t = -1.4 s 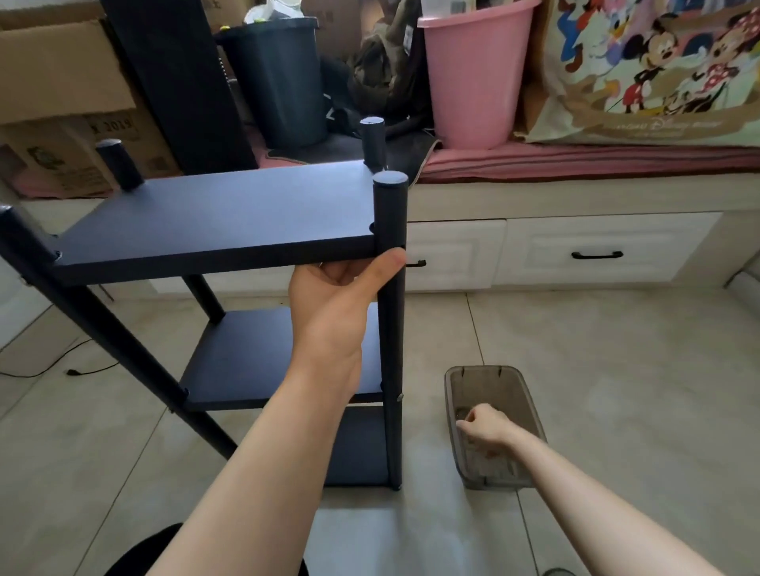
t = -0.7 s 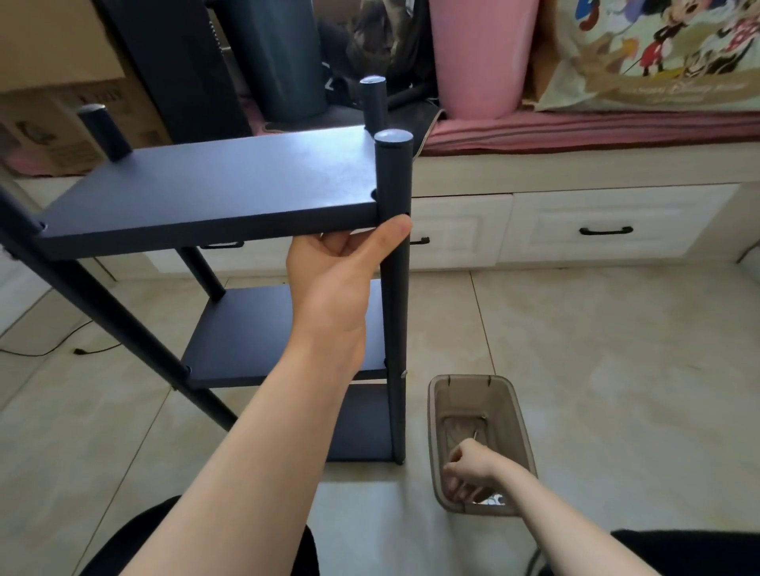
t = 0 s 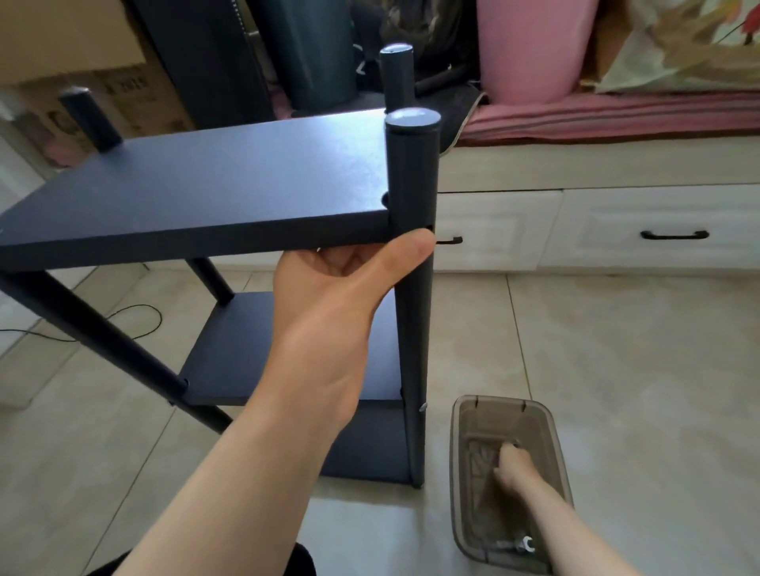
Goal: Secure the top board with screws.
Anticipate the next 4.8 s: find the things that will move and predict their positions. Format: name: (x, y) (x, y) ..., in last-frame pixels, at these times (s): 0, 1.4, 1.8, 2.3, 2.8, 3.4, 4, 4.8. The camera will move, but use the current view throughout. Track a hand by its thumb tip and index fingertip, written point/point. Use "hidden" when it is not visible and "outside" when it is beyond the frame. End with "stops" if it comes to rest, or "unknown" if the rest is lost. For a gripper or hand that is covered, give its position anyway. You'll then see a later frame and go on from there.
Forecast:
black three-tier shelf rack: (249, 321) (210, 356) (220, 344) (218, 345) (213, 346) stops
silver screw: hidden (441, 338) (455, 253) (450, 252) (439, 247) stops
left hand: (451, 251)/(416, 221) (369, 210)/(397, 209) (361, 197)/(391, 211) (368, 213)/(399, 227) (366, 215)/(396, 228) (364, 212)/(396, 228) (367, 210)/(396, 229) (363, 210)/(391, 230)
right hand: (503, 463)/(498, 460) (462, 331)/(449, 335) (471, 293)/(471, 267) (463, 290)/(466, 268) (444, 274)/(442, 254) (434, 259)/(440, 244) (439, 251)/(450, 249) (431, 252)/(450, 245)

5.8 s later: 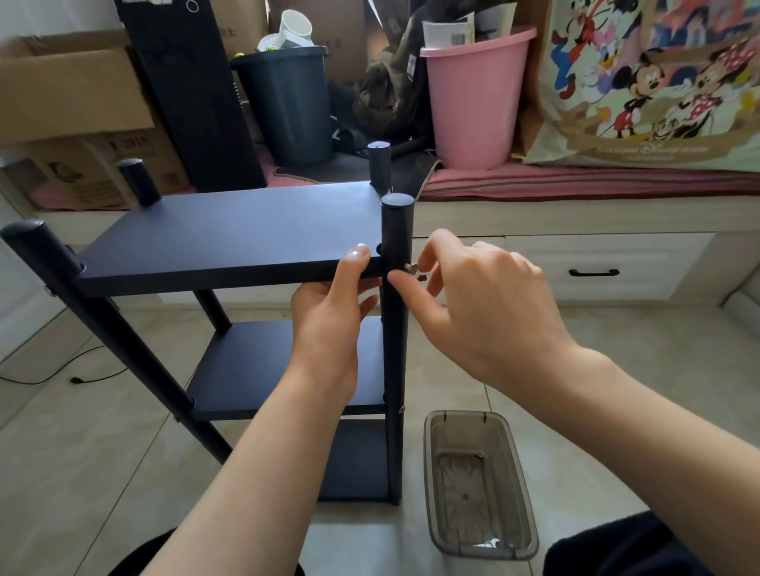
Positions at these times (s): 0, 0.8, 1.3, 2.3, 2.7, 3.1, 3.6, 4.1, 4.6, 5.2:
black three-tier shelf rack: (255, 349) (255, 348) (254, 348) (256, 346) (256, 346) (247, 347) (227, 353) (235, 349) (245, 352) (255, 356)
left hand: (360, 251)/(379, 261) (360, 250)/(380, 263) (362, 249)/(379, 263) (363, 243)/(380, 260) (366, 245)/(381, 262) (356, 247)/(381, 261) (366, 287)/(354, 217) (370, 273)/(360, 232) (408, 256)/(369, 238) (406, 257)/(373, 229)
right hand: (395, 266)/(429, 275) (398, 273)/(421, 270) (400, 265)/(421, 270) (398, 254)/(426, 281) (405, 255)/(425, 279) (429, 237)/(409, 270) (409, 265)/(391, 269) (404, 260)/(399, 274) (411, 277)/(397, 277) (450, 393)/(449, 397)

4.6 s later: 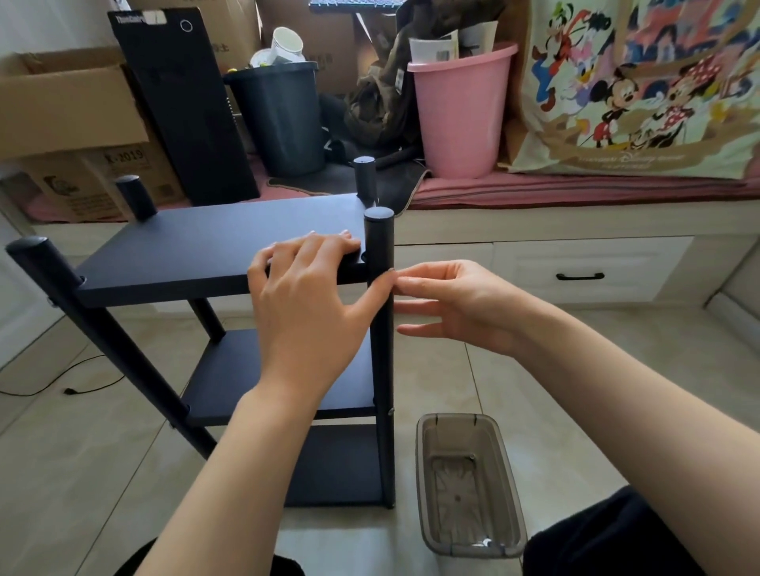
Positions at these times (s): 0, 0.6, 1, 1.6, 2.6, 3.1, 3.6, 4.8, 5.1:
black three-tier shelf rack: (237, 359) (247, 362) (268, 345) (274, 340) (265, 359) (245, 363) (234, 361) (183, 433) (203, 443)
small metal nut: hidden hidden hidden hidden (434, 379) (385, 346) (316, 298) hidden hidden
left hand: (391, 266)/(355, 249) (389, 266)/(358, 241) (387, 263)/(357, 245) (385, 266)/(355, 252) (387, 263)/(358, 251) (383, 267)/(352, 245) (240, 201)/(210, 198) (20, 460)/(18, 464) (47, 495)/(60, 490)
right hand: (395, 285)/(382, 285) (439, 396)/(439, 399) (457, 469)/(462, 471) (463, 457)/(459, 474) (435, 379)/(431, 382) (398, 346)/(378, 356) (327, 295)/(309, 314) (187, 364)/(181, 385) (202, 392)/(200, 410)

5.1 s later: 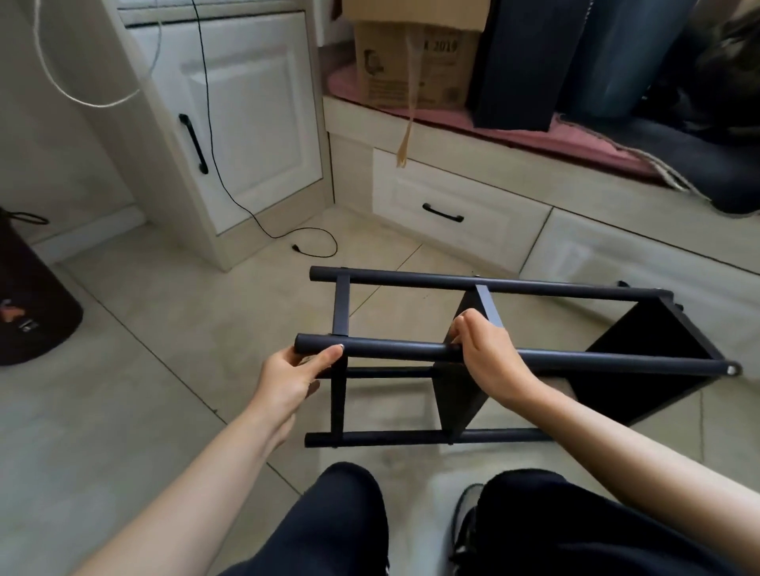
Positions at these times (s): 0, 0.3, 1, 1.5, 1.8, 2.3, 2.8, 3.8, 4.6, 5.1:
black three-tier shelf rack: (457, 374) (449, 384) (443, 383) (432, 357) (420, 359) (416, 360) (430, 337) (440, 344) stops
silver screw: hidden hidden hidden (330, 375) (330, 372) (333, 385) (344, 391) hidden hidden (346, 393)
left hand: (342, 347)/(333, 343) (333, 371)/(326, 364) (332, 374)/(321, 361) (333, 373)/(316, 362) (340, 374)/(314, 356) (346, 393)/(317, 375) (355, 395)/(331, 366) (355, 386)/(347, 337) (356, 381)/(348, 343) (358, 382)/(349, 347)
right hand: (464, 321)/(453, 337) (455, 342)/(445, 353) (423, 313)/(422, 332) (333, 270)/(329, 282) (324, 279)/(322, 284) (316, 276)/(319, 288) (315, 280)/(320, 291) (319, 279)/(321, 294) (364, 368)/(359, 361) (350, 383)/(351, 381)

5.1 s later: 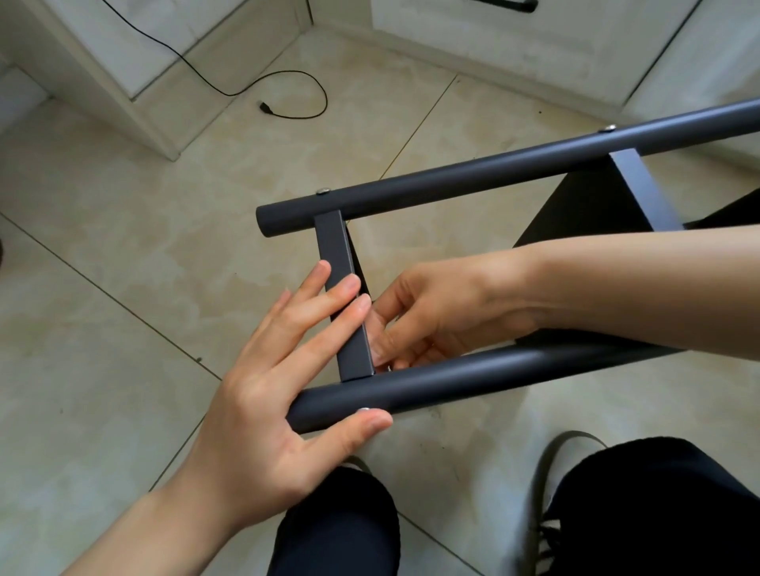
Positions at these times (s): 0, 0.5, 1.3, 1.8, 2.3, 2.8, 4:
right hand: (370, 361)/(371, 363) (368, 360)/(361, 373) (364, 362)/(368, 380) (364, 360)/(367, 382) (373, 357)/(372, 382) (365, 358)/(362, 382) (365, 332)/(356, 343)

